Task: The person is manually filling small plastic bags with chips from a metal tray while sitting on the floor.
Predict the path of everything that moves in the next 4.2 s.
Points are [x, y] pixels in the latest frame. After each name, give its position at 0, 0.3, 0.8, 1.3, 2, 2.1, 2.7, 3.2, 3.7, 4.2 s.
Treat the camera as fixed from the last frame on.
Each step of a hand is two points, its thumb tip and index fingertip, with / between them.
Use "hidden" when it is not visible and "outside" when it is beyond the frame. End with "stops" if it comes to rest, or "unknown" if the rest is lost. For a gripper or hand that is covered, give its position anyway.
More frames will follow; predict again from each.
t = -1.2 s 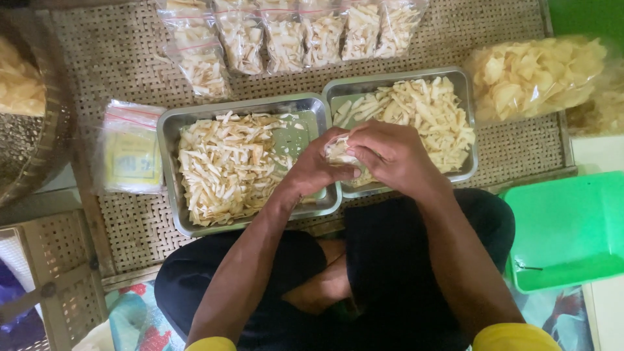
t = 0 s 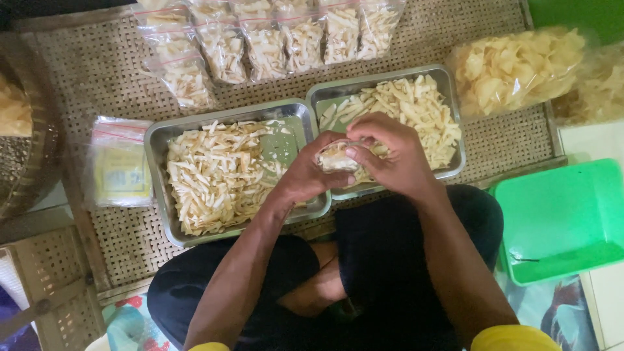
small zip bag filled with chips: [338, 159] [339, 152] [326, 147] [320, 136] [317, 134] [317, 134] [313, 136] [301, 126] [233, 73] [236, 77]
left hand: [353, 178]/[352, 137] [349, 178]/[348, 138] [315, 133]/[333, 122] [300, 116]/[294, 111] [290, 125]/[291, 124] [290, 127]/[293, 127] [300, 126]/[300, 124] [258, 107]/[253, 99] [161, 96]/[159, 93] [250, 132]/[257, 118]
right hand: [348, 149]/[346, 141] [358, 148]/[363, 148] [336, 126]/[335, 121] [326, 117]/[325, 111] [325, 107]/[322, 108] [325, 109]/[322, 111] [318, 118]/[311, 120] [313, 111]/[310, 113] [234, 58]/[237, 63] [241, 172]/[231, 130]

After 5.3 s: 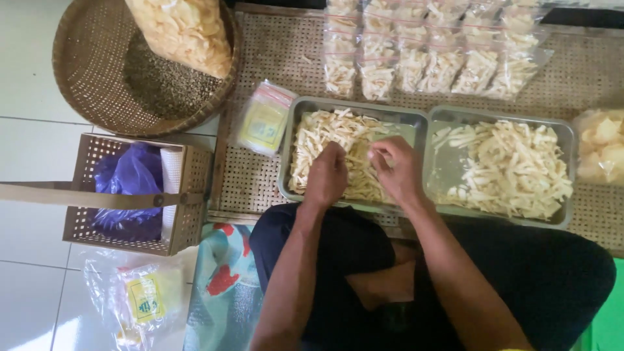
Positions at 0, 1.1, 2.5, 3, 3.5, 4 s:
small empty clear zip bag: hidden [258, 104] [386, 174] [402, 187] [402, 191] [403, 204]
left hand: [340, 162]/[343, 162] [344, 166]/[347, 167] [402, 194]/[399, 195] [398, 188]/[397, 197] [404, 203]/[389, 178] [399, 222]/[408, 173]
right hand: [367, 152]/[369, 148] [273, 99]/[272, 99] [399, 198]/[402, 207] [416, 193]/[417, 204] [415, 189]/[417, 188] [411, 200]/[406, 201]

